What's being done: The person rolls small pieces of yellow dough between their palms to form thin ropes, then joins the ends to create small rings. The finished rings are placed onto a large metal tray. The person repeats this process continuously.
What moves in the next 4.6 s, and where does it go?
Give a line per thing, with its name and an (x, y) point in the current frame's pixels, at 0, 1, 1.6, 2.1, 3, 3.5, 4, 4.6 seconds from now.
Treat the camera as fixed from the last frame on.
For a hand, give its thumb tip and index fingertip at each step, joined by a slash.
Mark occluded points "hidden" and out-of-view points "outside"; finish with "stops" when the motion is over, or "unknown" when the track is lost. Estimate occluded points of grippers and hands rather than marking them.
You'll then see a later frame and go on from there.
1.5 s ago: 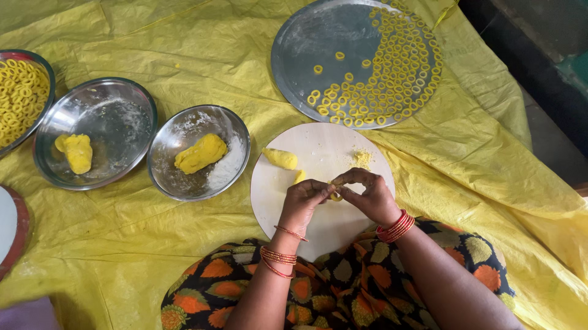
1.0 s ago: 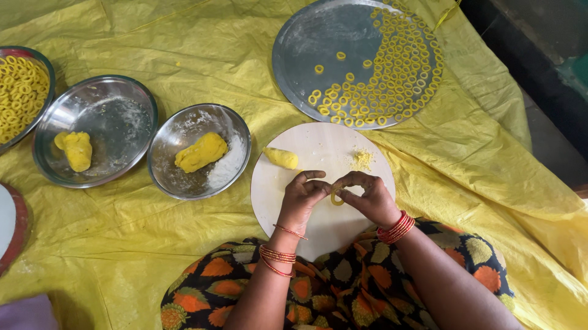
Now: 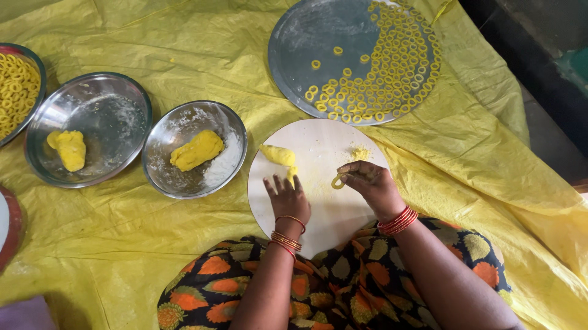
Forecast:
small yellow dough ring: (338, 182) (332, 191) (331, 186) (329, 189) (332, 186) (329, 188) (331, 187) (366, 76)
left hand: (304, 200)/(292, 175) (329, 189)/(331, 181) (323, 184)/(325, 181) (324, 183)/(320, 177) (321, 179)/(324, 172) (325, 181)/(327, 176) (322, 172)/(319, 164) (317, 176)/(304, 165)
right hand: (344, 178)/(340, 171) (336, 186)/(336, 165) (335, 188)/(335, 175) (334, 191)/(332, 179) (337, 186)/(334, 174) (335, 190)/(334, 180) (333, 194)/(336, 183) (361, 81)/(358, 76)

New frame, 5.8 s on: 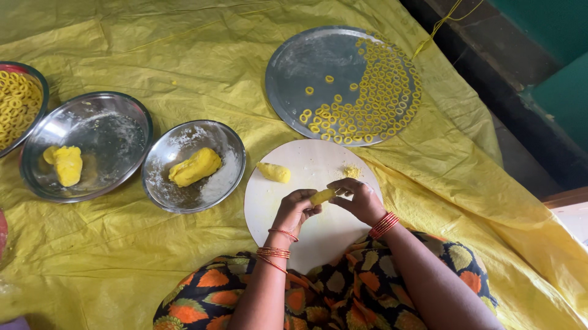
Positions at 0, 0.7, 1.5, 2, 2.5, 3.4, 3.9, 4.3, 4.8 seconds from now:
short yellow dough piece: (322, 196) (321, 200) (303, 212) (299, 208) (292, 201) (292, 201) (292, 201) hidden hidden
thin yellow dough rope or ring: hidden hidden (343, 178) (294, 197) (298, 200) (307, 205) (319, 198) (295, 205) (287, 211)
left hand: (313, 199)/(316, 194) (320, 200)/(322, 197) (301, 212)/(298, 197) (271, 176)/(279, 160) (325, 199)/(337, 178) (280, 184)/(300, 163) (288, 185)/(315, 167) (263, 181)/(287, 158) (253, 178)/(276, 158)
right hand: (330, 201)/(329, 185) (330, 205)/(327, 192) (347, 181)/(345, 176) (303, 229)/(296, 203) (365, 161)/(363, 139) (310, 232)/(316, 180) (315, 213)/(325, 165) (301, 247)/(302, 192) (298, 253)/(295, 201)

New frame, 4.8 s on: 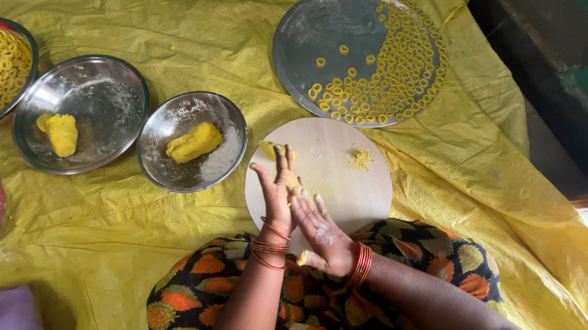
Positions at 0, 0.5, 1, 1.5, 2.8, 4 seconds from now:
thin yellow dough rope or ring: (291, 204) (289, 207) (298, 200) (309, 196) (298, 195) (289, 200)
left hand: (255, 167)/(282, 143) (248, 170)/(281, 140) (262, 173)/(299, 146) (276, 173)/(327, 160) (242, 168)/(288, 137) (241, 171)/(283, 136)
right hand: (301, 251)/(300, 193) (301, 256)/(302, 196) (301, 241)/(307, 179) (303, 222)/(314, 163) (342, 214)/(337, 165) (309, 256)/(307, 193)

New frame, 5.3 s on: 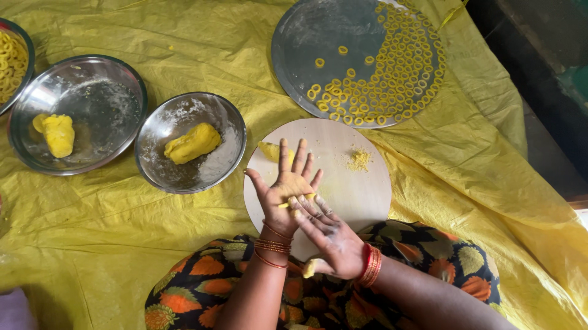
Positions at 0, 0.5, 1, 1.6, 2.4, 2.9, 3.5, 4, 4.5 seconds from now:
thin yellow dough rope or ring: (296, 201) (293, 201) (293, 199) (293, 203) (336, 180) (336, 168) stops
left hand: (244, 171)/(286, 137) (244, 168)/(287, 135) (238, 168)/(278, 132) (242, 169)/(284, 135) (319, 170)/(337, 168) (325, 177)/(327, 166) (322, 173)/(326, 169) stops
right hand: (307, 268)/(301, 205) (310, 245)/(313, 184) (328, 250)/(328, 185) (311, 259)/(306, 198) (355, 173)/(354, 166) (367, 167)/(363, 159) (364, 173)/(362, 160) (362, 172)/(358, 164) (358, 173)/(356, 161)

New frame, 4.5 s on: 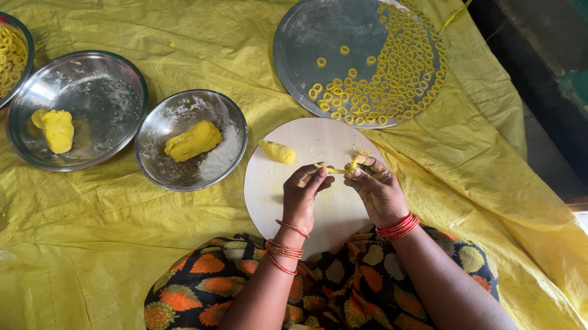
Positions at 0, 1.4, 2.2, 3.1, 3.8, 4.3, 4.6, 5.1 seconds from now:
thin yellow dough rope or ring: (335, 171) (342, 191) (340, 192) (339, 193) (340, 193) (335, 193) stops
left hand: (323, 171)/(325, 167) (335, 190)/(340, 190) (334, 191)/(340, 191) (331, 186)/(337, 188) (329, 184)/(337, 186) (330, 187)/(335, 188) (329, 183)/(334, 187) (328, 181)/(333, 180)
right hand: (359, 173)/(357, 161) (346, 192)/(344, 165) (345, 195)/(345, 163) (346, 189)/(342, 178) (348, 188)/(344, 178) (342, 195)/(338, 176) (346, 193)/(341, 180) (345, 190)/(342, 176)

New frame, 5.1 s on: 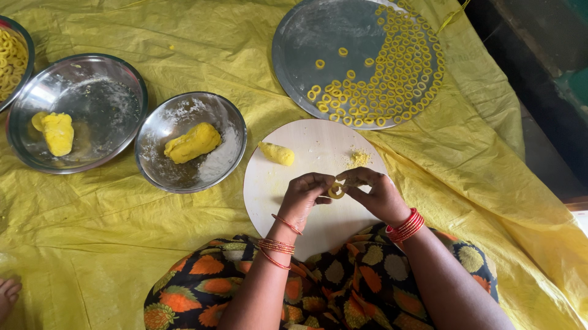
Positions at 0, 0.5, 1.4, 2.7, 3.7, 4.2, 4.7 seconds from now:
short yellow dough piece: hidden hidden hidden (299, 215) (303, 202) (315, 197) (316, 197)
thin yellow dough rope or ring: (336, 190) (334, 188) (308, 203) hidden hidden hidden hidden
left hand: (328, 181)/(333, 181) (329, 184)/(332, 181) (315, 185)/(315, 184) (310, 183)/(303, 172) (301, 209)/(298, 201) (319, 208)/(311, 192) (319, 205)/(314, 190)
right hand: (345, 190)/(341, 176) (347, 185)/(343, 171) (446, 137)/(439, 126) (435, 136)/(425, 126) (345, 184)/(343, 181) (324, 203)/(321, 185) (326, 198)/(327, 176)

